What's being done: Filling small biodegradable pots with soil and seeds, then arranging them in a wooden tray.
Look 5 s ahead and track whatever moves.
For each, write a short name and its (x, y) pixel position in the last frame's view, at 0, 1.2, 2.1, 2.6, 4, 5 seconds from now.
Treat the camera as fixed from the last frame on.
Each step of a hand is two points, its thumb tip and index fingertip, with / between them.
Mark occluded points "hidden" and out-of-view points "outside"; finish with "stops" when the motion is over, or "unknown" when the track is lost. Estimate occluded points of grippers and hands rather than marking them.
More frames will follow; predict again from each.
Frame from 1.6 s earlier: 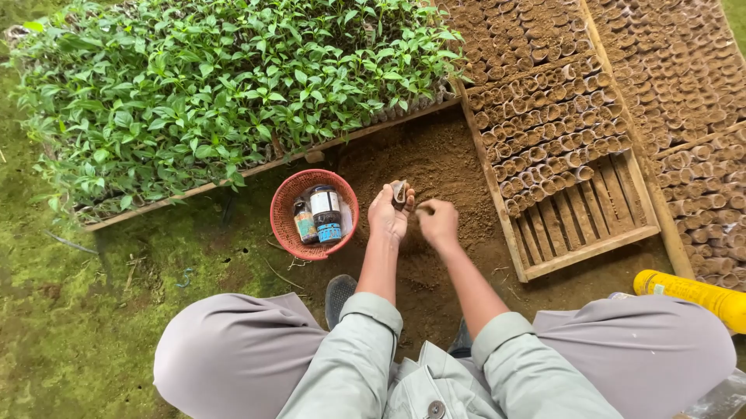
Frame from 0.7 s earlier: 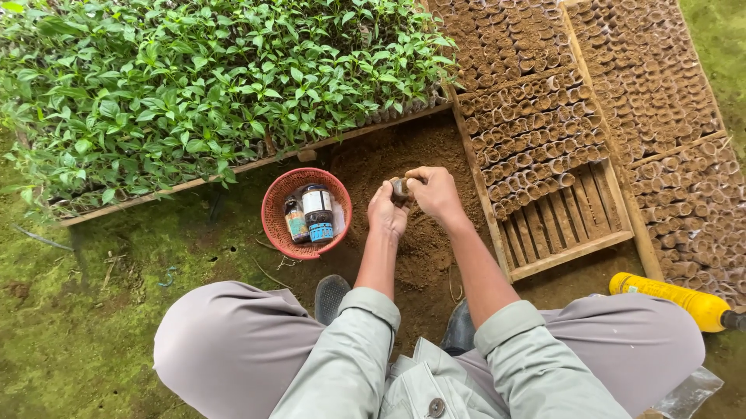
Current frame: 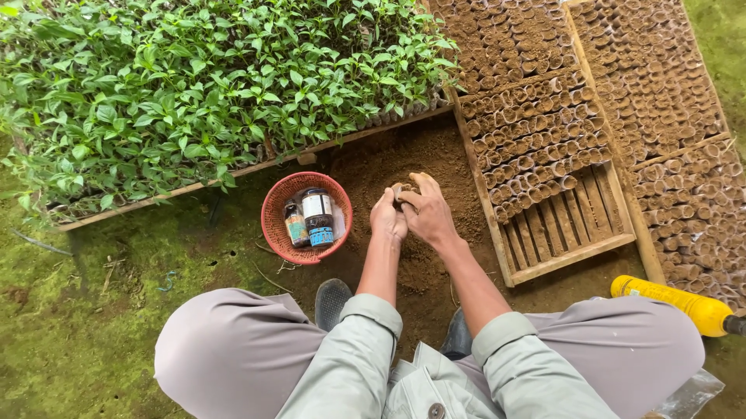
small soil-filled plastic pot: (401, 196) (391, 195) (395, 191) (403, 190) (413, 185) (558, 183)
left hand: (384, 189)/(395, 185) (374, 189)/(388, 185) (379, 184)/(389, 180) (388, 180)/(400, 176) (411, 172)/(418, 173) (563, 169)/(562, 160)
right hand: (405, 207)/(399, 197) (399, 216)/(403, 195) (398, 185)/(398, 176) (422, 182)/(426, 177) (426, 179)/(424, 174) (593, 172)/(591, 169)

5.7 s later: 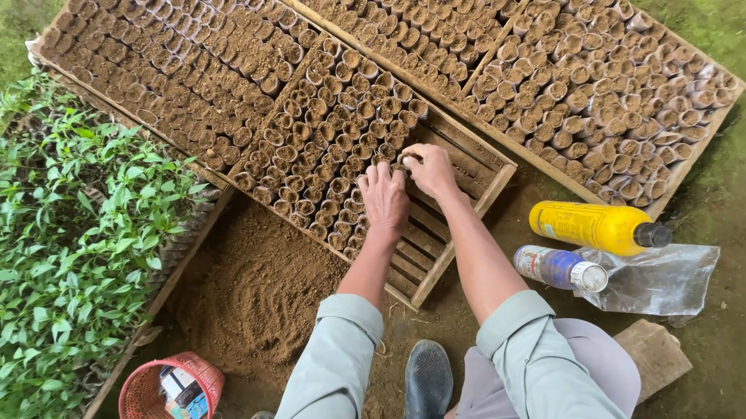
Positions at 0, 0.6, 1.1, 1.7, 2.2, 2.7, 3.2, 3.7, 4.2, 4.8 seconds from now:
empty clear plastic sleeve: hidden hidden hidden hidden hidden hidden (198, 412) (243, 360) (235, 306) (210, 287)
left hand: (398, 179)/(398, 183) (386, 221)/(385, 218) (311, 324)/(313, 330) (262, 374)/(276, 373) outside outside outside (234, 392)/(237, 384) (244, 394)/(247, 386) outside
right hand: (410, 158)/(404, 153) (410, 164)/(415, 155) (336, 290)/(333, 282) (290, 348)/(288, 342) outside outside outside (223, 375)/(232, 373) (253, 346)/(258, 337) (206, 384)/(209, 381)

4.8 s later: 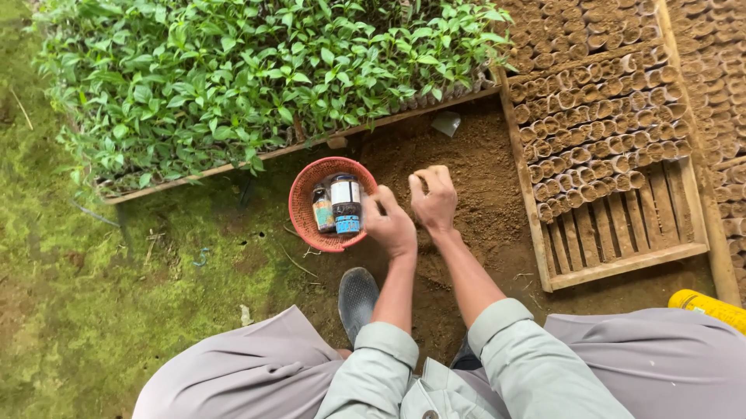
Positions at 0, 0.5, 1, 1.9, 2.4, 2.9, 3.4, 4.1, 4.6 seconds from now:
small clear plastic sleeve pot: hidden hidden (384, 166) (397, 160) (416, 170) (431, 175) (446, 176) (446, 191) (441, 197)
stack of translucent plastic sleeves: hidden hidden (382, 182) (361, 183) (362, 192) stops
left hand: (382, 189)/(389, 197) (316, 200)/(330, 202) (339, 187)/(350, 192) (356, 191)/(353, 184) (364, 201)/(364, 191) (427, 194)/(421, 188) (443, 188)/(442, 187) (446, 198)/(450, 201) (439, 200)/(437, 204)
right hand: (412, 177)/(414, 177) (368, 206)/(364, 206) (389, 182)/(390, 179) (403, 170)/(401, 171) (420, 182)/(418, 182) (443, 179)/(436, 186) (455, 179)/(448, 189) (442, 192)/(442, 190) (446, 201)/(445, 199)

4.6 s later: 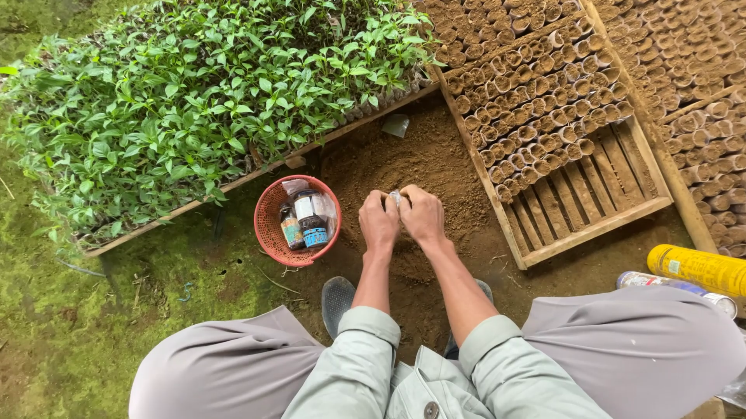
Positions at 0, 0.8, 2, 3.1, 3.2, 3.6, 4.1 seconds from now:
left hand: (391, 200)/(392, 204) (381, 201)/(380, 201) (388, 198)/(388, 195) (386, 187)/(390, 185) (385, 186)/(389, 185) (381, 186)/(386, 182) (381, 182)/(387, 179)
right hand: (402, 199)/(400, 197) (395, 206)/(394, 199) (392, 192)/(395, 192) (402, 183)/(405, 184) (405, 184)/(407, 185) (400, 230)/(417, 203) (413, 222)/(411, 219)

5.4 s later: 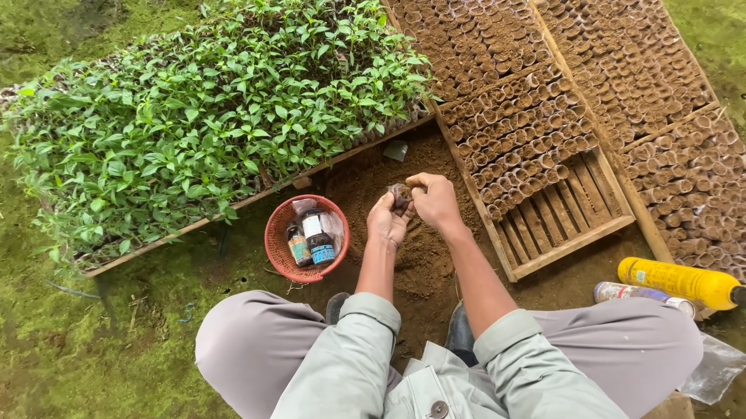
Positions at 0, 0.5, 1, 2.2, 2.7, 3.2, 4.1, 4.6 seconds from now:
right hand: (415, 192)/(404, 183) (404, 202)/(403, 199) (397, 219)/(402, 193) (398, 189)/(389, 182) (404, 189)/(399, 186) (400, 188)/(401, 188) (394, 248)/(391, 232) (411, 206)/(415, 197)

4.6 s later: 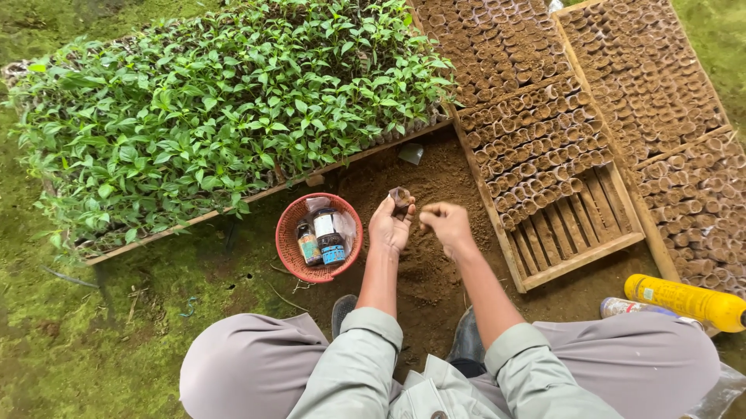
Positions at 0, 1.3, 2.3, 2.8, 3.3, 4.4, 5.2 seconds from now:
small clear plastic sleeve pot: (400, 200) (398, 196) (403, 198) (402, 199) (395, 203) (413, 195) (495, 196)
left hand: (389, 196)/(394, 192) (387, 192)/(390, 189) (391, 191)/(395, 190) (388, 193)/(396, 193) (380, 195)/(387, 197) (405, 189)/(409, 184) (498, 185)/(501, 184)
right hand: (421, 215)/(425, 207) (379, 249)/(377, 240) (413, 187)/(409, 178) (406, 188)/(410, 180) (396, 238)/(399, 226) (416, 193)/(418, 186) (503, 191)/(503, 183)

